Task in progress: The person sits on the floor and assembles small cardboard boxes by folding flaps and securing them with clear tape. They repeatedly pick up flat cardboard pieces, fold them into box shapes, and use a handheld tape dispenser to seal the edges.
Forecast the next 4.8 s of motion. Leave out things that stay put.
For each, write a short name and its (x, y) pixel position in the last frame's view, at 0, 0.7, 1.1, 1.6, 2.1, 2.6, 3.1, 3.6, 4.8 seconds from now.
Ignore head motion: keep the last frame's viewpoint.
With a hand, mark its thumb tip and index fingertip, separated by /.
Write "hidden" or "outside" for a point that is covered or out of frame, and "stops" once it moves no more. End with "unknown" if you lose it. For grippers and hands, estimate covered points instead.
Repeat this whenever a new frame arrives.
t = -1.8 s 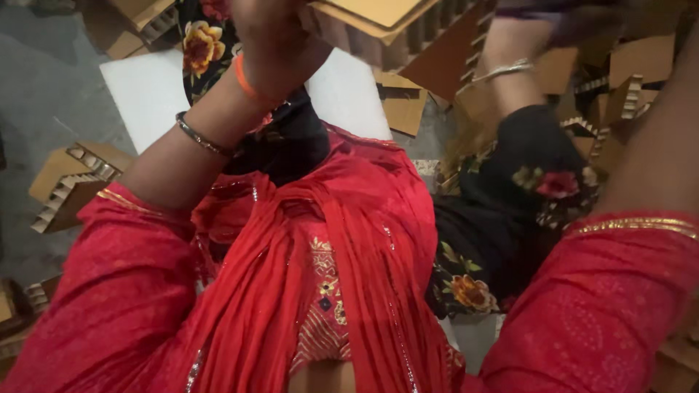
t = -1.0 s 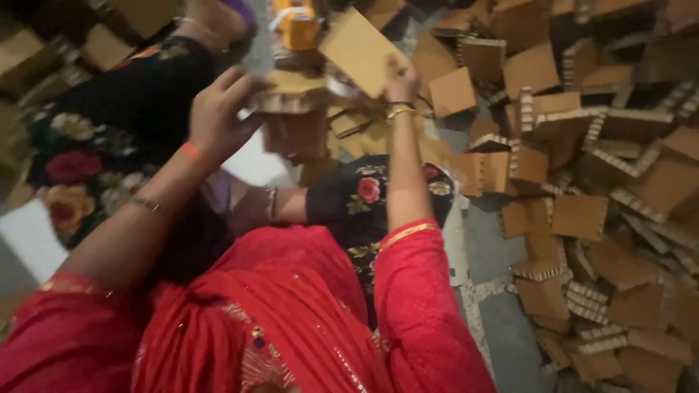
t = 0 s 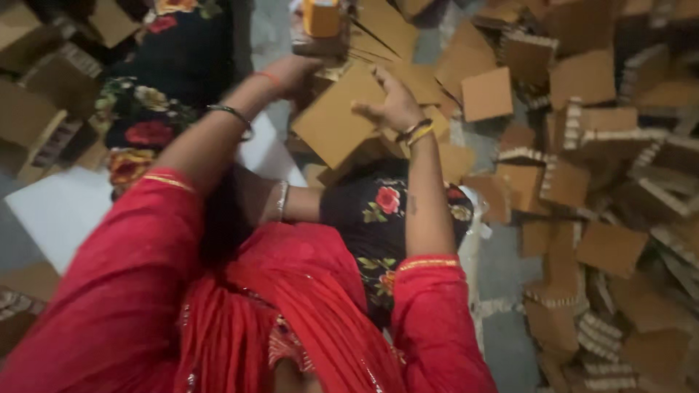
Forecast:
honeycomb cardboard corner piece: (325, 74) (338, 99) (341, 102) (341, 104) (338, 104) (345, 96) (350, 97) (353, 89) (350, 70)
honeycomb cardboard corner piece: (491, 196) (491, 196) (491, 196) (491, 196) (491, 196) (491, 196) (429, 92) (481, 87) (481, 87)
flat cardboard square: (339, 115) (326, 129) (330, 126) (331, 128) (330, 129) (330, 123) (344, 127) (343, 119) (341, 104)
thin tan cardboard sheet: (453, 162) (453, 162) (453, 162) (491, 118) (470, 48) stops
clear plastic bag: (474, 240) (474, 240) (474, 240) (474, 240) (474, 240) (393, 161) (393, 148) stops
left hand: (313, 99)/(322, 69) (329, 98)/(334, 82) (322, 91)/(327, 85) (323, 93)/(329, 87) (324, 92)/(330, 85) (328, 87)/(332, 81) (338, 72)/(346, 66) (329, 70)/(331, 73) (330, 61)/(338, 54)
right hand: (352, 102)/(361, 71) (335, 106)/(332, 91) (467, 146)/(484, 119) (498, 126)/(513, 106) (490, 183)/(503, 175) (444, 197)/(455, 186) (423, 111)/(429, 78) (359, 115)/(368, 73) (361, 49)/(364, 34)

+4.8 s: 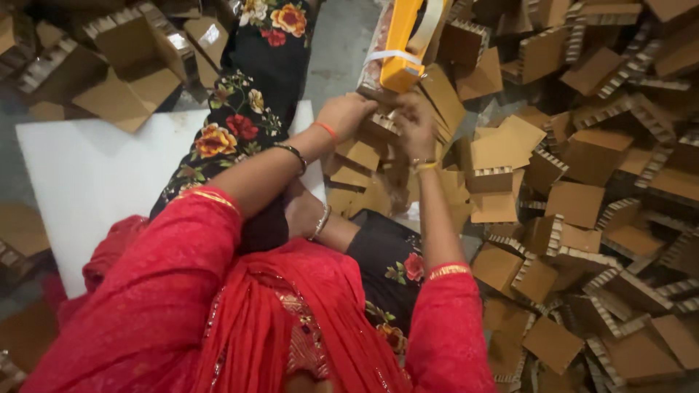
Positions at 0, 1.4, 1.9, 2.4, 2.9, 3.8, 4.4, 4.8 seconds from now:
honeycomb cardboard corner piece: (379, 129) (385, 129) (376, 136) (377, 92) (370, 117) (370, 124) (368, 127) (379, 136)
flat cardboard square: (360, 155) (363, 153) (348, 164) (350, 156) (353, 147) (355, 147) (351, 148) (353, 159)
left hand: (364, 114)/(372, 111) (364, 118)/(378, 109) (366, 138)/(383, 137) (359, 112)/(343, 110) (360, 126)/(372, 87) (358, 119)/(371, 102) (359, 116)/(368, 108) (359, 135)/(368, 127)
right hand: (395, 114)/(401, 103) (401, 89)/(399, 91) (400, 130)/(396, 125) (376, 123)/(406, 105) (387, 134)/(389, 109) (386, 134)/(379, 146) (384, 107)/(398, 98) (385, 123)/(395, 115)

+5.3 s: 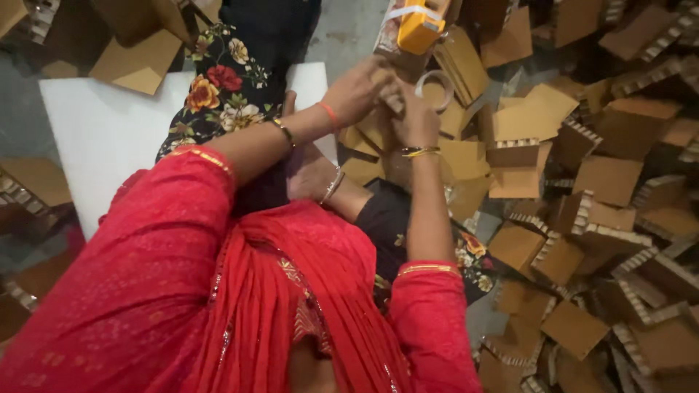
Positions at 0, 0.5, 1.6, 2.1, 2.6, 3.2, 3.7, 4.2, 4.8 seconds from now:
honeycomb cardboard corner piece: (389, 100) (393, 83) (400, 72) (402, 71) (402, 74) (403, 100) hidden hidden hidden
honeycomb cardboard corner piece: (516, 159) (516, 159) (516, 159) (516, 159) (516, 159) (516, 159) (516, 164) (543, 115) (396, 113)
flat cardboard square: hidden hidden hidden hidden hidden (442, 77) (442, 77) (439, 102) (398, 44)
left hand: (380, 102)/(387, 82) (372, 199)/(358, 191) (385, 74)/(390, 45) (384, 70)/(392, 47) (382, 74)/(396, 46) (388, 109)/(392, 97) unknown
right hand: (393, 115)/(405, 76) (404, 93)/(421, 71) (455, 6)/(444, 25) (398, 86)/(402, 96) (414, 42)/(414, 44) (425, 95)/(425, 95) (518, 164)/(539, 146) (564, 125)/(599, 130) (412, 114)/(420, 95)

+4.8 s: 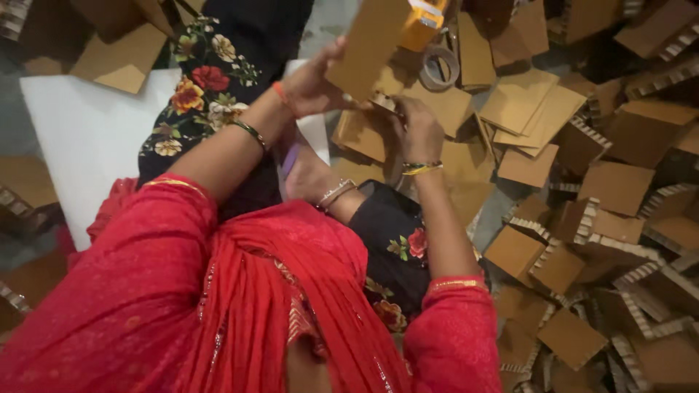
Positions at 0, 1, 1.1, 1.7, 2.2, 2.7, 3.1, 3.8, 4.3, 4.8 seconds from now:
honeycomb cardboard corner piece: (380, 112) (378, 103) (373, 103) (379, 100) (391, 118) (373, 125) (384, 112) (393, 104) (392, 86) (388, 86)
flat cardboard square: (369, 46) (357, 127) (354, 130) (342, 129) (351, 144) (351, 144) (353, 142) (360, 135) (365, 117) (363, 118)
left hand: (334, 42)/(369, 52) (360, 90)/(365, 97) (360, 83)/(351, 67) (363, 119)/(374, 87) (355, 97)/(366, 77) (375, 65)/(373, 62) (385, 122)/(376, 93) (375, 99)/(381, 82) (371, 84)/(384, 68) (374, 80)/(391, 66)
right hand: (396, 113)/(404, 94) (369, 153)/(388, 111) (373, 158)/(379, 119) (356, 146)/(362, 102) (406, 129)/(415, 101) (392, 135)/(398, 94) (395, 122)/(405, 91) (393, 121)/(406, 105) (459, 18)/(450, 12) (408, 98)/(403, 109)

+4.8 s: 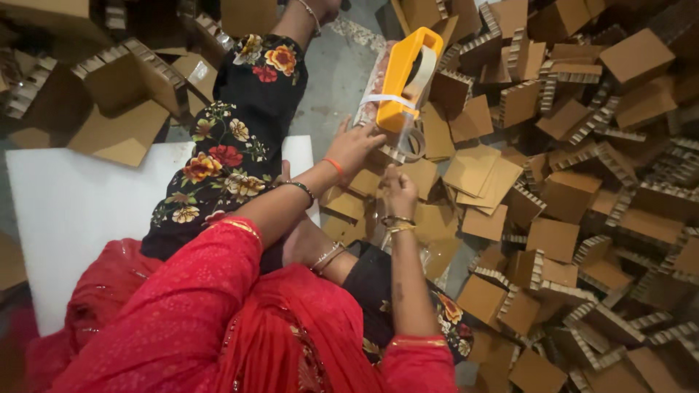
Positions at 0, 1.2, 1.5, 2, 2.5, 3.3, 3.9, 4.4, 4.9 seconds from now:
honeycomb cardboard corner piece: (378, 155) (393, 170) (383, 176) (377, 172) (376, 138) (383, 152) stops
left hand: (366, 150)/(381, 140) (372, 160)/(387, 156) (371, 176)/(384, 173) (367, 167)/(373, 165) (365, 146)/(347, 134) (364, 152)/(381, 134) (367, 148)/(384, 135) (363, 150)/(382, 136) (361, 154)/(381, 134)
right hand: (393, 165)/(387, 174) (386, 156)/(387, 155) (392, 163)/(393, 158) (385, 162)/(383, 158) (374, 159)/(407, 141) (360, 162)/(406, 141) (414, 111)/(415, 109) (400, 160)/(393, 176) (436, 99)/(431, 102)

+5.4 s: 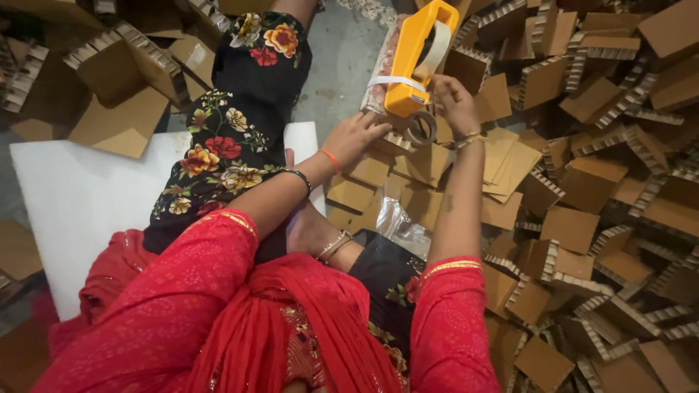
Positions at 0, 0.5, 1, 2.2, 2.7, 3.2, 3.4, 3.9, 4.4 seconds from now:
honeycomb cardboard corner piece: (388, 146) (386, 145) (385, 144) (383, 151) (379, 146) (383, 147) (384, 149) (386, 187) (384, 190)
flat cardboard square: (369, 171) (366, 171) (365, 172) (362, 177) (357, 173) (364, 174) (364, 173) (359, 207) (359, 208)
left hand: (367, 154)/(389, 128) (366, 152)/(388, 127) (363, 151)/(386, 126) (372, 152)/(382, 133) (367, 142)/(378, 129) (366, 140)/(380, 129) (364, 142)/(381, 131) (371, 195)/(380, 192) (369, 197)/(376, 192)
right hand: (439, 83)/(433, 82) (439, 80)/(440, 82) (421, 121)/(431, 128) (377, 165)/(381, 163) (378, 162)/(371, 154) (417, 125)/(412, 125) (400, 110)/(404, 114) (396, 168)/(401, 162) (387, 178)/(388, 170)

